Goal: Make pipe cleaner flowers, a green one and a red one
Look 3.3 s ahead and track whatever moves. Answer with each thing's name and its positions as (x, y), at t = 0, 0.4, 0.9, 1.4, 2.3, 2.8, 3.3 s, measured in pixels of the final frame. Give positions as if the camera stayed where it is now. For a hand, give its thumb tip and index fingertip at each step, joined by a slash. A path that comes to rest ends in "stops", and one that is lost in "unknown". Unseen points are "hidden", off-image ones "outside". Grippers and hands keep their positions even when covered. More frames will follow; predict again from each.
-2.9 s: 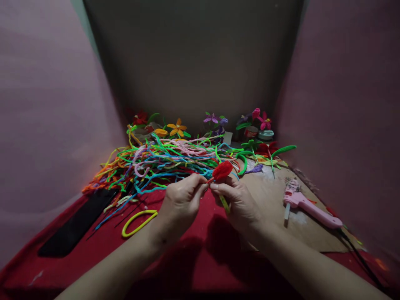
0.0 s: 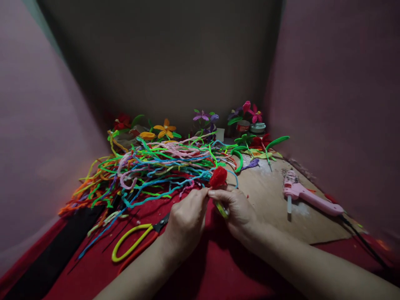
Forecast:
red pipe cleaner flower: (218, 178) (218, 179) (209, 180) (215, 185) (219, 185) (218, 187) (220, 190)
yellow and white tape roll: (221, 209) (220, 211) (204, 219) (200, 232) (205, 229) (202, 226) (205, 224)
left hand: (206, 203)/(213, 194) (206, 195)/(208, 196) (204, 197)/(204, 199) (209, 204)/(205, 209) (214, 205)/(208, 209) (208, 203)/(205, 205) (209, 202)/(204, 205)
right hand: (210, 196)/(211, 191) (206, 198)/(206, 196) (216, 199)/(211, 177) (226, 192)/(223, 162) (228, 176)/(222, 171) (231, 182)/(227, 177) (232, 190)/(232, 185)

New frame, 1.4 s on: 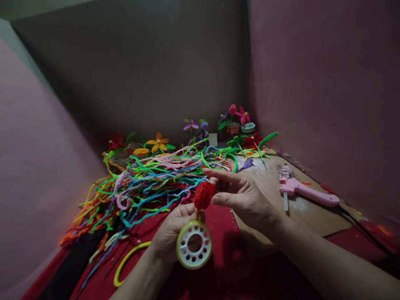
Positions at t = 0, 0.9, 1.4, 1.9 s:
yellow and white tape roll: (194, 245) (200, 241) (197, 238) (198, 236)
right hand: (212, 201)/(206, 172) (215, 185)/(209, 180) (218, 191)/(212, 187) (217, 199)/(216, 195)

